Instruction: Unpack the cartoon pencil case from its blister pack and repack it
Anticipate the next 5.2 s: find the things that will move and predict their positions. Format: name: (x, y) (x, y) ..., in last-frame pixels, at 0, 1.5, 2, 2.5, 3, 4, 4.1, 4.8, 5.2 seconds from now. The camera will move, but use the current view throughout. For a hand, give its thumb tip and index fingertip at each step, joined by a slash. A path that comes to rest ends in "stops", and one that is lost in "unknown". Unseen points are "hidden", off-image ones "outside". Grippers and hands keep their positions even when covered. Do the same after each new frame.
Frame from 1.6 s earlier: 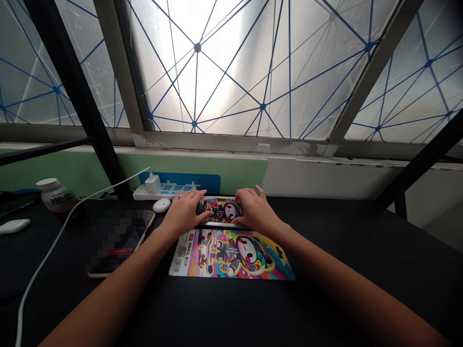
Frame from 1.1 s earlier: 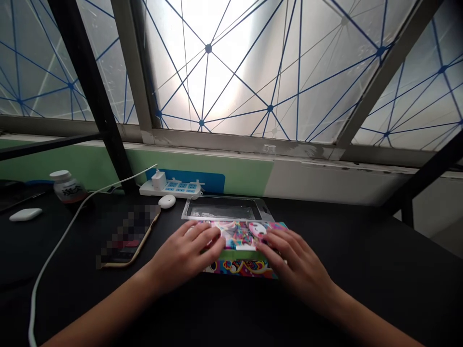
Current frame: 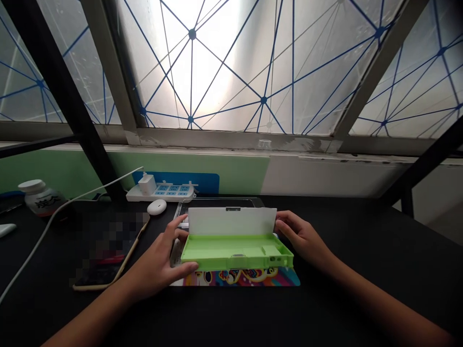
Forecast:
green cartoon pencil case: (236, 251) (232, 246) (228, 252) (236, 249) (236, 248) (219, 210) (221, 211) (214, 214) (206, 225)
cartoon printed backing card: (237, 276) (237, 276) (237, 276) (237, 276) (237, 276) (237, 276) (237, 276) (239, 272) (281, 229)
clear plastic blister tray: (224, 202) (224, 202) (224, 202) (224, 202) (224, 202) (224, 202) (224, 202) (219, 214) (209, 221)
left hand: (194, 259)/(186, 216) (196, 268)/(193, 221) (181, 254)/(193, 229) (182, 244)/(191, 230) (196, 268)/(190, 220) (197, 214)/(192, 201) (200, 212)/(196, 199) (213, 211)/(211, 199) (210, 223)/(208, 209)
right hand: (279, 223)/(271, 221) (227, 226)/(231, 229) (249, 313)/(248, 289) (285, 265)/(274, 230) (280, 258)/(277, 228) (250, 212)/(243, 210) (249, 216)/(243, 215) (240, 251)/(244, 248) (270, 215)/(281, 226)

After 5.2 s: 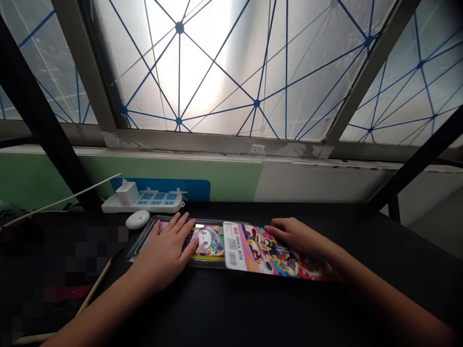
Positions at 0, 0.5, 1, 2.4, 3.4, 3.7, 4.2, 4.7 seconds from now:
green cartoon pencil case: (194, 241) (196, 243) (198, 244) (191, 252) hidden hidden (221, 227) (222, 237)
cartoon printed backing card: (279, 250) (285, 252) (306, 251) (260, 263) (228, 251) (229, 252) (220, 251) (224, 264)
clear plastic blister tray: (194, 245) (195, 249) (197, 255) hidden hidden hidden (220, 233) (223, 244)
left hand: (197, 240)/(196, 222) (196, 240)/(196, 222) (196, 241)/(196, 223) (160, 211)/(178, 206) (180, 222)/(172, 207) (182, 215)/(181, 216) (161, 205)/(171, 217) (207, 248)/(203, 225)
right hand: (264, 228)/(275, 239) (253, 230)/(259, 230) (266, 227)/(273, 226) (220, 246)/(225, 226) (259, 231)/(262, 221) (261, 231)/(271, 221) (268, 237)/(281, 241) (257, 258)/(254, 257)

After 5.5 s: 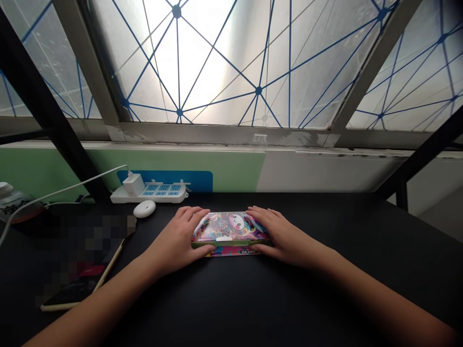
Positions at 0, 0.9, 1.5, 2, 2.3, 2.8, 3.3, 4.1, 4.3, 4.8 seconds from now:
green cartoon pencil case: (228, 229) (232, 230) (233, 229) (232, 235) (232, 230) hidden hidden (209, 226) (213, 226) (208, 221)
cartoon printed backing card: (230, 251) (231, 206) (233, 205) (235, 256) (232, 207) (229, 224) (234, 225) (266, 224) (277, 223) (272, 221)
clear plastic blister tray: (228, 230) (231, 227) (233, 226) (235, 235) (233, 226) hidden hidden (206, 211) (211, 210) (206, 208)
left hand: (212, 245)/(211, 213) (211, 242)/(223, 215) (218, 248)/(222, 213) (218, 243)/(216, 207) (209, 232)/(205, 199) (211, 245)/(213, 226) (215, 248)/(205, 210) (213, 245)/(206, 215) (214, 244)/(204, 215) (214, 231)/(213, 212)
right hand: (253, 248)/(245, 214) (255, 222)/(260, 213) (254, 233)/(255, 206) (252, 241)/(252, 215) (252, 240)/(255, 207) (244, 246)/(234, 233) (251, 254)/(239, 228) (250, 247)/(239, 223) (256, 243)/(247, 220) (243, 237)/(229, 221)

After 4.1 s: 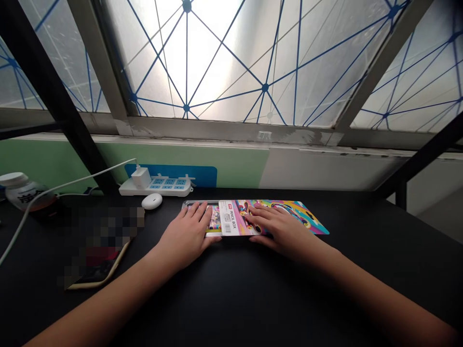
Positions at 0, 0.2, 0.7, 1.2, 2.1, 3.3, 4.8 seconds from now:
green cartoon pencil case: (215, 219) (218, 218) (213, 214) (217, 212) (228, 208) (222, 209) (237, 252)
cartoon printed backing card: (269, 218) (279, 218) (275, 216) (288, 213) (236, 250) (233, 267) (233, 267)
clear plastic blister tray: (211, 204) (218, 204) (211, 202) (213, 217) (234, 212) (222, 210) (222, 210)
left hand: (219, 236)/(212, 208) (220, 234)/(209, 208) (219, 223)/(218, 206) (211, 218)/(213, 206) (221, 210)/(221, 202) (215, 208)/(216, 197) (201, 274)/(185, 210)
right hand: (253, 238)/(243, 216) (259, 235)/(250, 214) (246, 229)/(233, 215) (268, 220)/(248, 211) (187, 279)/(180, 249) (235, 211)/(238, 199) (277, 218)/(275, 228)

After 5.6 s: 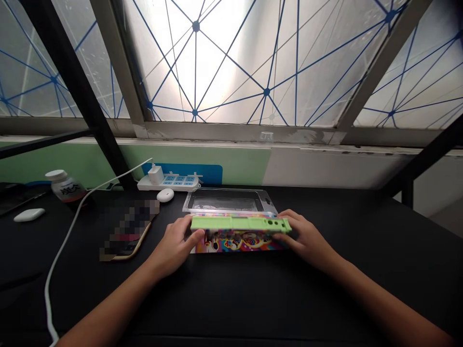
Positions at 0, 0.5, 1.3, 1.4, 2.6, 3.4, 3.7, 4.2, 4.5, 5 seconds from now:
green cartoon pencil case: (239, 226) (238, 231) (229, 230) (229, 234) (239, 231) (227, 197) (227, 201) (226, 200) (217, 202) (216, 205)
cartoon printed backing card: (237, 244) (237, 244) (237, 244) (237, 244) (237, 244) (237, 244) (237, 244) (233, 235) (244, 243) (266, 251)
clear plastic blister tray: (229, 200) (229, 200) (229, 200) (229, 200) (229, 200) (229, 200) (229, 200) (230, 196) (222, 195) (220, 196)
left hand: (205, 229)/(202, 225) (210, 241)/(201, 214) (195, 220)/(207, 211) (197, 225)/(204, 214) (207, 246)/(194, 204) (208, 204)/(196, 187) (206, 205)/(198, 192) (231, 202)/(223, 190) (220, 203)/(213, 192) (219, 206)/(219, 194)
right hand: (274, 233)/(272, 227) (261, 220)/(264, 217) (236, 221)/(240, 217) (247, 261)/(251, 249) (278, 247)/(275, 214) (254, 204)/(252, 188) (257, 206)/(249, 196) (240, 269)/(227, 224) (239, 244)/(239, 227) (255, 220)/(266, 222)

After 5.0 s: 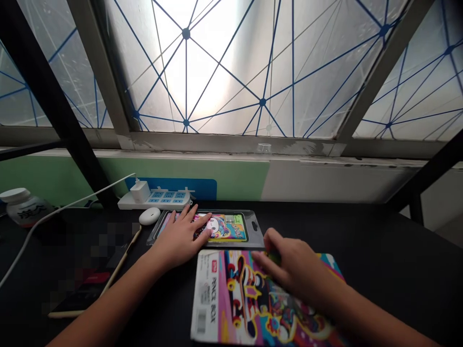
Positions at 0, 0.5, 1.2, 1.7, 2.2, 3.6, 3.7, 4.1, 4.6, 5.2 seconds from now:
green cartoon pencil case: (207, 227) (211, 238) (211, 238) (215, 240) (222, 248) hidden hidden hidden (234, 235) (236, 243)
cartoon printed backing card: (269, 297) (294, 251) (308, 248) (307, 252) (299, 256) (244, 251) (243, 251) (242, 246) (233, 245) (236, 265)
clear plastic blister tray: (208, 229) (211, 244) (212, 243) (218, 244) (224, 256) hidden hidden hidden (228, 237) (232, 247)
left hand: (211, 229)/(211, 213) (217, 239)/(217, 220) (216, 239)/(218, 220) (224, 244)/(224, 224) (201, 207)/(209, 208) (198, 221)/(193, 199) (198, 220)/(191, 201) (196, 207)/(197, 211) (199, 210)/(201, 222) (219, 259)/(221, 222)
right hand: (254, 250)/(267, 252) (268, 226)/(272, 228) (278, 225)/(287, 232) (268, 224)/(275, 232) (269, 235)/(274, 236) (266, 237)/(264, 231) (265, 237)/(265, 232) (267, 235)/(272, 225) (274, 242)/(279, 246) (257, 265)/(254, 244)

